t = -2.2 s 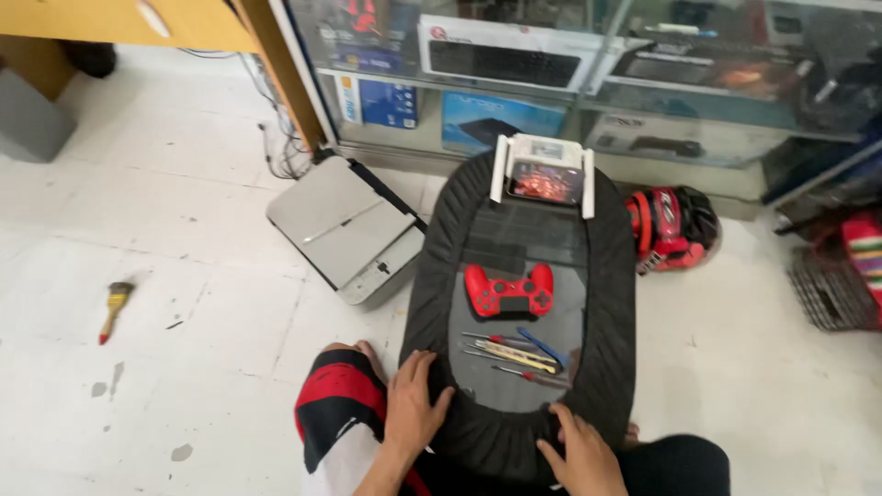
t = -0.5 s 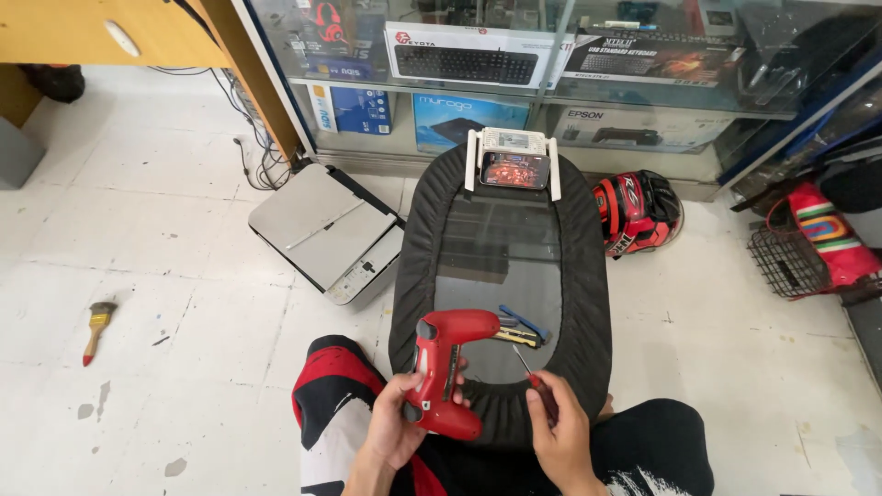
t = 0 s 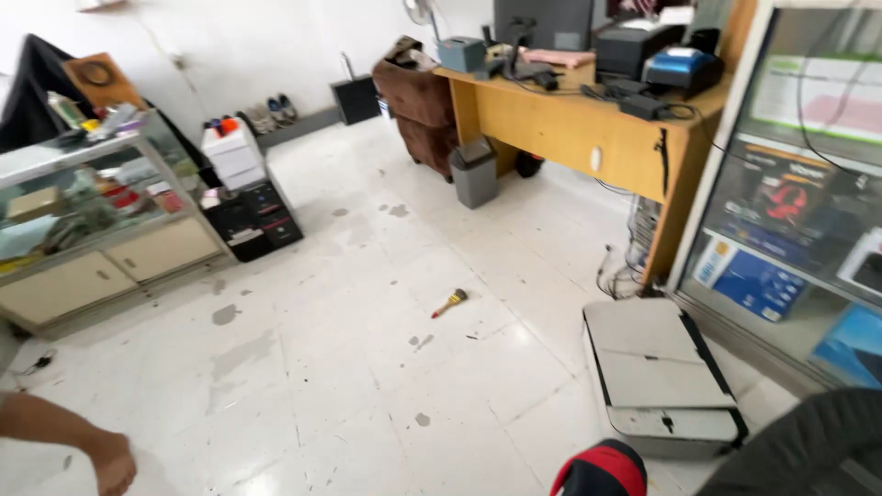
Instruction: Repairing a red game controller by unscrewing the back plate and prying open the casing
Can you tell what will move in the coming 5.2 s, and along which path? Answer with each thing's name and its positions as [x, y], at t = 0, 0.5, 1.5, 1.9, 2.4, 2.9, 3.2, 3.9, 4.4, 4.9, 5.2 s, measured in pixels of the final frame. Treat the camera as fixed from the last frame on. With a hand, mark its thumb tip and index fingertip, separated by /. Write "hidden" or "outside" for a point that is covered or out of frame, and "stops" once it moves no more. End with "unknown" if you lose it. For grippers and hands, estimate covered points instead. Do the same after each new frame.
red game controller: [490, 384] [506, 406] [487, 441] [494, 434] [501, 433] stops
small screwdriver with translucent red handle: [615, 437] outside [562, 493] [581, 489] [563, 490] [569, 492] stops
right hand: [553, 448]/[548, 437] [642, 479]/[620, 472] [519, 466]/[528, 456] [545, 469]/[545, 468] [534, 477]/[529, 475] [540, 476]/[535, 474] stops

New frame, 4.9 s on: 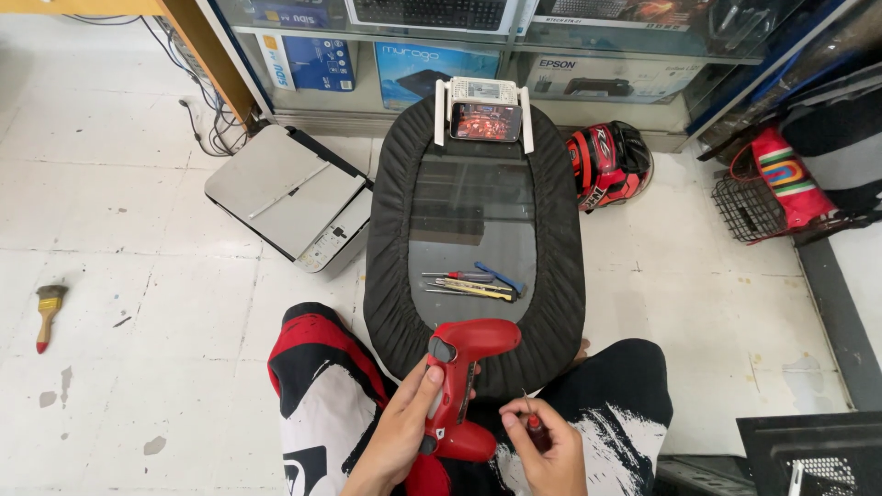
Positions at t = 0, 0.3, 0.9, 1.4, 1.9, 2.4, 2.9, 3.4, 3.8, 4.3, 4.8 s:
red game controller: [458, 390] [459, 391] [459, 391] [453, 397] [458, 402] [463, 409] [453, 405] [405, 387] [412, 396] [412, 398] [426, 398]
small screwdriver with translucent red handle: [533, 422] [533, 422] [533, 420] [539, 414] [542, 424] [541, 426] [557, 409] [478, 314] [460, 309] stops
screwdriver with dark purple handle and red collar: [459, 276] [459, 276] [459, 276] [459, 276] [459, 276] [459, 276] [459, 276] [459, 276] [459, 276] [495, 272] [558, 373]
left hand: [438, 366]/[467, 362] [441, 367]/[468, 363] [442, 368]/[468, 365] [431, 372]/[471, 368] [439, 381]/[470, 369] [446, 394]/[467, 368] [433, 396]/[460, 367] [380, 370]/[418, 363] [389, 375]/[420, 362] [392, 392]/[422, 365] [404, 377]/[436, 359]
right hand: [508, 415]/[502, 416] [509, 414]/[503, 415] [509, 415]/[503, 416] [532, 429]/[518, 391] [537, 451]/[543, 430] [536, 447]/[542, 429] [563, 425]/[564, 406] [475, 324]/[475, 315] [468, 286]/[463, 271] [494, 281]/[494, 267] [559, 388]/[560, 368]

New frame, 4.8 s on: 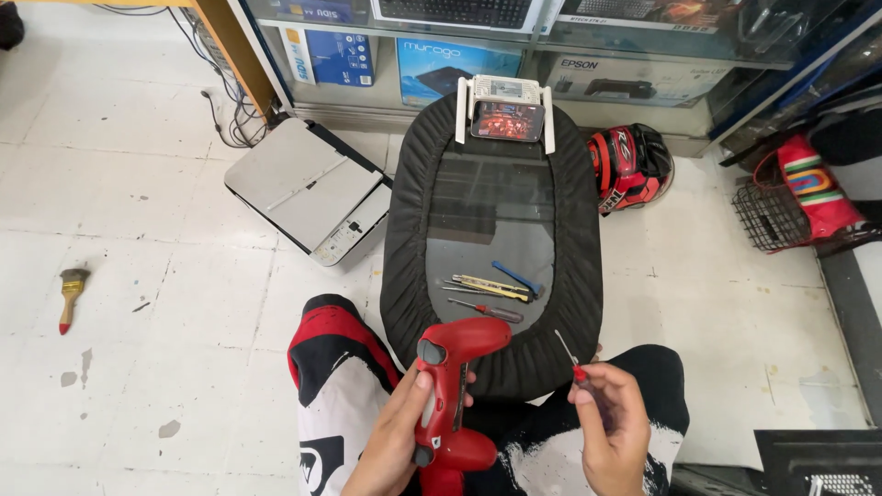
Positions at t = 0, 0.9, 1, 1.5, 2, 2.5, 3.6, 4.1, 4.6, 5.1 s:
red game controller: [448, 395] [462, 402] [462, 401] [464, 406] [466, 414] [469, 414] [474, 402] [474, 405] [474, 409] [470, 423]
screwdriver with dark purple handle and red collar: [582, 376] [550, 419] [550, 424] [543, 431] [533, 432] [538, 432] [534, 424] [532, 431] [537, 431] [540, 433]
left hand: [427, 373]/[457, 357] [445, 431]/[475, 369] [448, 396]/[475, 363] [458, 405]/[478, 369] [457, 406]/[481, 382] [460, 391]/[480, 377] [467, 388]/[482, 365] [467, 391]/[485, 370] [465, 394]/[482, 368] [453, 403]/[487, 384]
right hand: [581, 391]/[582, 372] [550, 428]/[548, 412] [546, 433]/[543, 412] [537, 437]/[534, 418] [538, 445]/[535, 425] [543, 444]/[541, 430] [538, 439]/[537, 422] [535, 446]/[535, 428] [543, 445]/[543, 430] [544, 450]/[549, 432]

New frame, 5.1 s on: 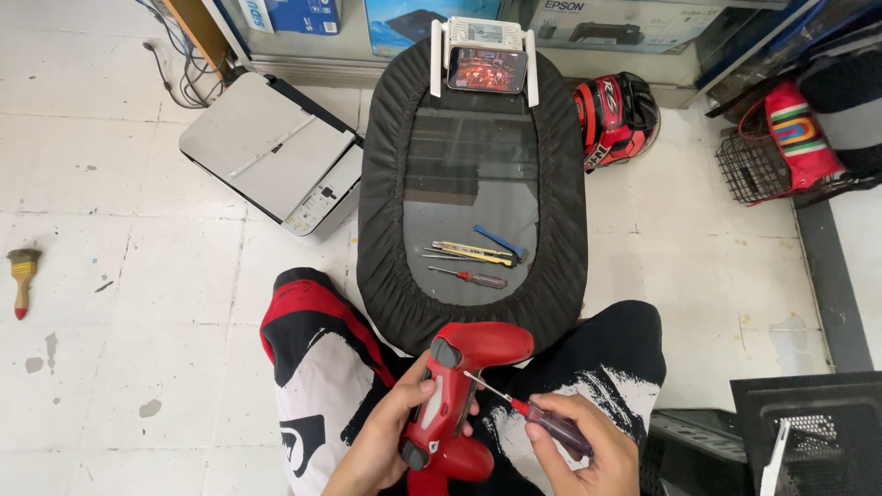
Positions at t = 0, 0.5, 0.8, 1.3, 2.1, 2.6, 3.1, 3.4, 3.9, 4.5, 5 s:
red game controller: [452, 400] [459, 417] [459, 419] [455, 407] [377, 342] [395, 340] [401, 355] [446, 377] [433, 377] [447, 374] [453, 386]
screwdriver with dark purple handle and red collar: [525, 409] [530, 424] [538, 433] [583, 399] [488, 283] stops
blue pry tool: [499, 241] [499, 241] [499, 241] [499, 241] [499, 241] [502, 237] [557, 256] [566, 349] [529, 426] [567, 404] [545, 302]
left hand: [433, 381]/[469, 357] [432, 392]/[485, 386] [441, 395]/[476, 366] [428, 415]/[467, 356] [385, 363]/[359, 308] [398, 357]/[378, 303] [386, 366]/[401, 321] [416, 380]/[454, 340] [405, 376]/[456, 352] [432, 365]/[458, 341] [449, 381]/[455, 334]
right hand: [529, 423]/[534, 404] [536, 435]/[541, 410] [546, 441]/[553, 418] [576, 405]/[584, 391] [505, 291]/[510, 280] [523, 249]/[511, 236] [533, 272]/[529, 267] [525, 353]/[532, 343] [486, 416]/[491, 414] [530, 392]/[536, 391] [530, 309]/[541, 296]

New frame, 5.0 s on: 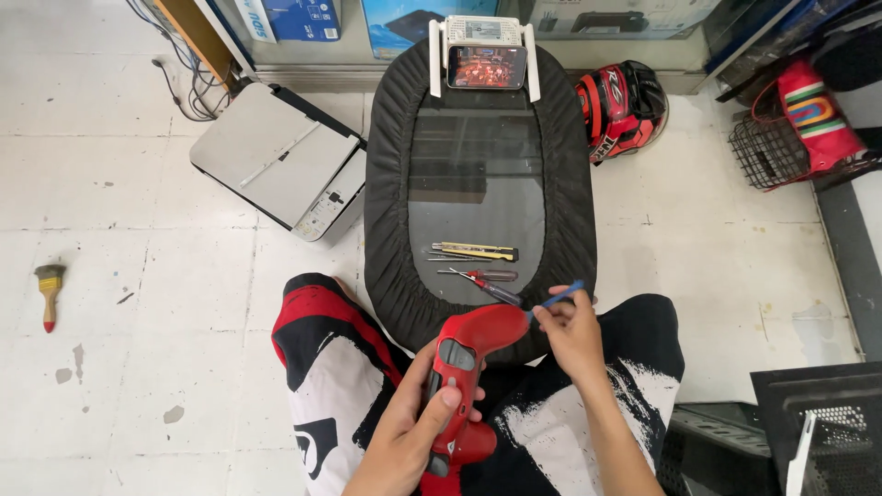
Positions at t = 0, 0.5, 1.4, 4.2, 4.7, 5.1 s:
red game controller: [459, 389] [454, 385] [457, 286] [293, 212] [293, 212] [480, 118]
screwdriver with dark purple handle and red collar: [487, 287] [487, 287] [487, 287] [487, 287] [487, 287] [473, 303]
blue pry tool: [554, 299] [512, 223] stops
left hand: [453, 384]/[460, 335] [444, 380]/[454, 334] [455, 331]/[456, 261] outside [427, 254]/[429, 206] [450, 261]/[455, 222]
right hand: [538, 307]/[549, 293] [533, 285]/[548, 263] [537, 278]/[551, 262] [786, 74]/[726, 45] [479, 305]/[483, 291] [485, 320]/[485, 308]

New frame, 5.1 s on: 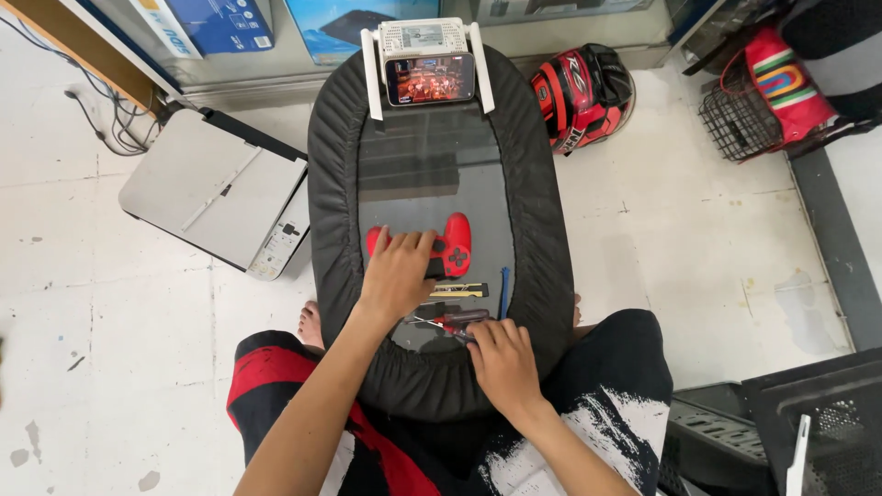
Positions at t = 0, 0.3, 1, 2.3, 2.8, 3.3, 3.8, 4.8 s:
red game controller: [420, 249] [398, 214] [314, 328] [392, 332] [415, 321] [418, 328] [425, 342] [424, 331]
screwdriver with dark purple handle and red collar: [456, 331] [457, 320] [421, 327] [418, 308] [446, 285] [463, 306] [474, 312] [472, 302]
left hand: [430, 281]/[432, 240] [409, 275]/[392, 230] [366, 320]/[405, 310] [406, 335]/[429, 283] [414, 329]/[435, 282] [417, 339]/[430, 284] [420, 345]/[434, 290] [419, 341]/[434, 292]
right hand: [471, 344]/[470, 332] [479, 350]/[476, 331] [481, 339]/[469, 321] [485, 366]/[479, 334] [497, 363]/[496, 345] [500, 369]/[496, 358] [501, 366]/[512, 392] [500, 367]/[496, 362]

